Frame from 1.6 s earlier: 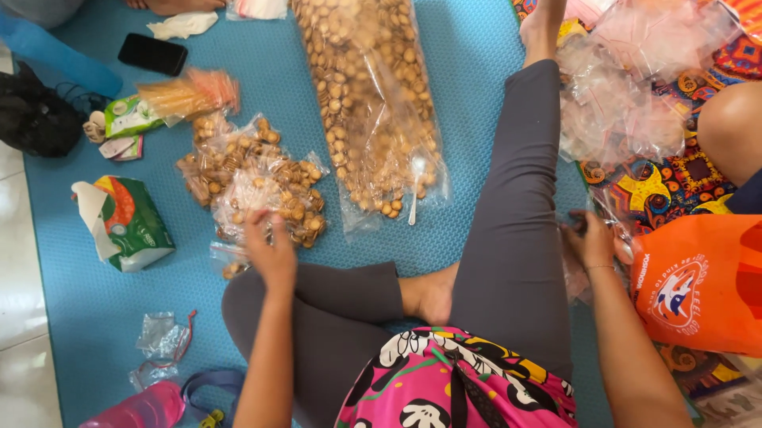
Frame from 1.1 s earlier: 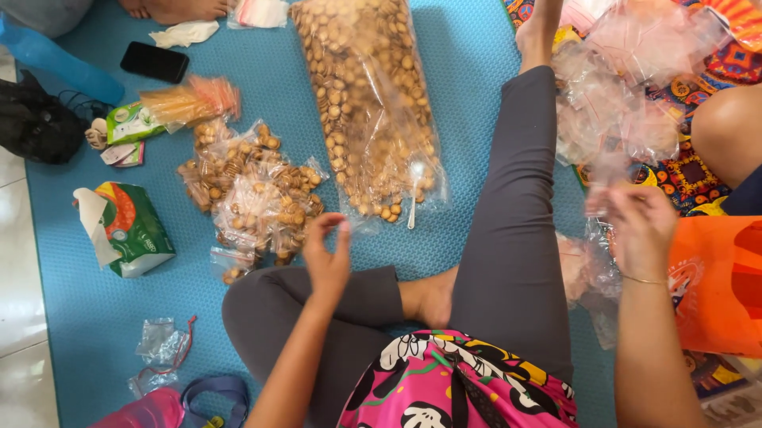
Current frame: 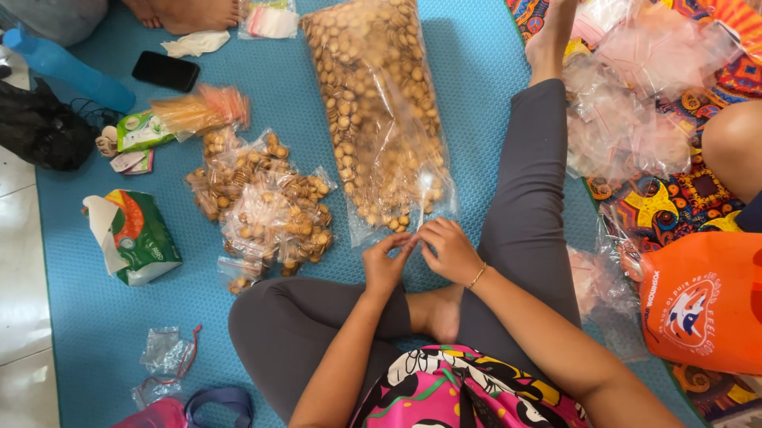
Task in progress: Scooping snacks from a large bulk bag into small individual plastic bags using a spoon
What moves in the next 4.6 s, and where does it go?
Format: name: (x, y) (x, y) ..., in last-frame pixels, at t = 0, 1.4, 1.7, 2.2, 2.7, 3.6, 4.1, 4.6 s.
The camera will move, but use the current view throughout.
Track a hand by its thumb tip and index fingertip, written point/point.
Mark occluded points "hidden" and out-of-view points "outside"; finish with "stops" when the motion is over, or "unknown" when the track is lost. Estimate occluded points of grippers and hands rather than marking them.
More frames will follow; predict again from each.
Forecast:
metal spoon: (423, 200) (423, 200) (423, 200) (423, 200) (423, 200) (431, 205) (437, 215) (438, 211)
small clear plastic bag: (417, 259) (422, 264) (424, 265) (424, 263) (411, 250) (410, 249) (409, 246) (417, 246)
left hand: (413, 243)/(411, 234) (429, 265)/(431, 238) (436, 266)/(432, 236) (434, 266)/(429, 240) (422, 250)/(413, 234) (417, 250)/(410, 232) (417, 248)/(410, 230) (427, 245)/(421, 228)
right hand: (422, 244)/(417, 242) (424, 288)/(425, 278) (406, 280)/(426, 273) (410, 265)/(415, 267) (419, 245)/(418, 221) (436, 216)/(436, 214) (453, 212)/(458, 219) (461, 205)/(456, 202)

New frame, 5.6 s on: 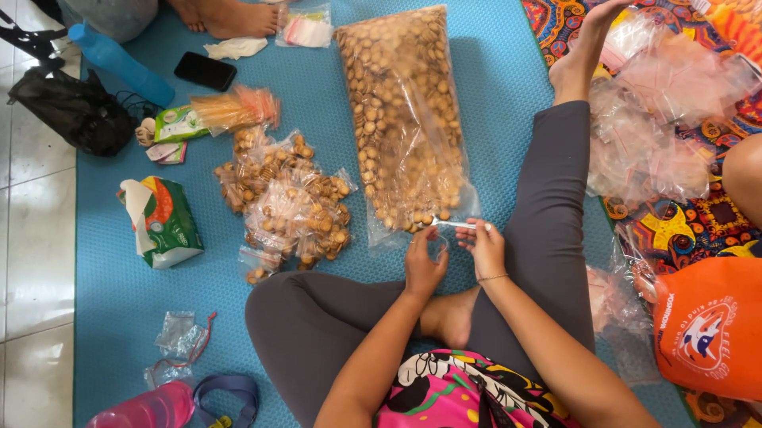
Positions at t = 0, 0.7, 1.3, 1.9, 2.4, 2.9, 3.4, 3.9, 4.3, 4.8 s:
metal spoon: (450, 224) (456, 233) (475, 218) (452, 219) (452, 219) (465, 227) (449, 236) (457, 209) (447, 218) (443, 221)
right hand: (480, 221)/(469, 219) (486, 219)/(474, 227) (517, 212)/(502, 215) (481, 215)/(469, 216) (490, 215)/(478, 215) (511, 213)/(496, 219) (468, 228)/(459, 234) (478, 211)/(469, 212) (473, 214)/(462, 216) (469, 217)/(456, 215)

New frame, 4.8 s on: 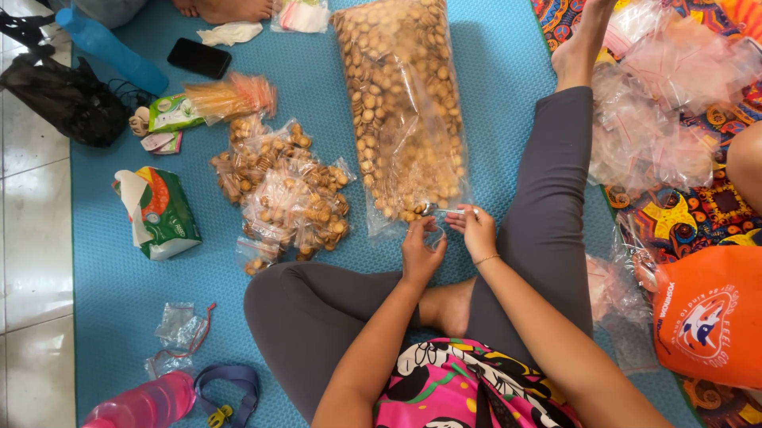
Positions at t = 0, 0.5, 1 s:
metal spoon: (443, 210) (450, 208) (454, 222)
right hand: (469, 207)/(456, 205) (486, 205)/(473, 205) (497, 204)/(482, 212)

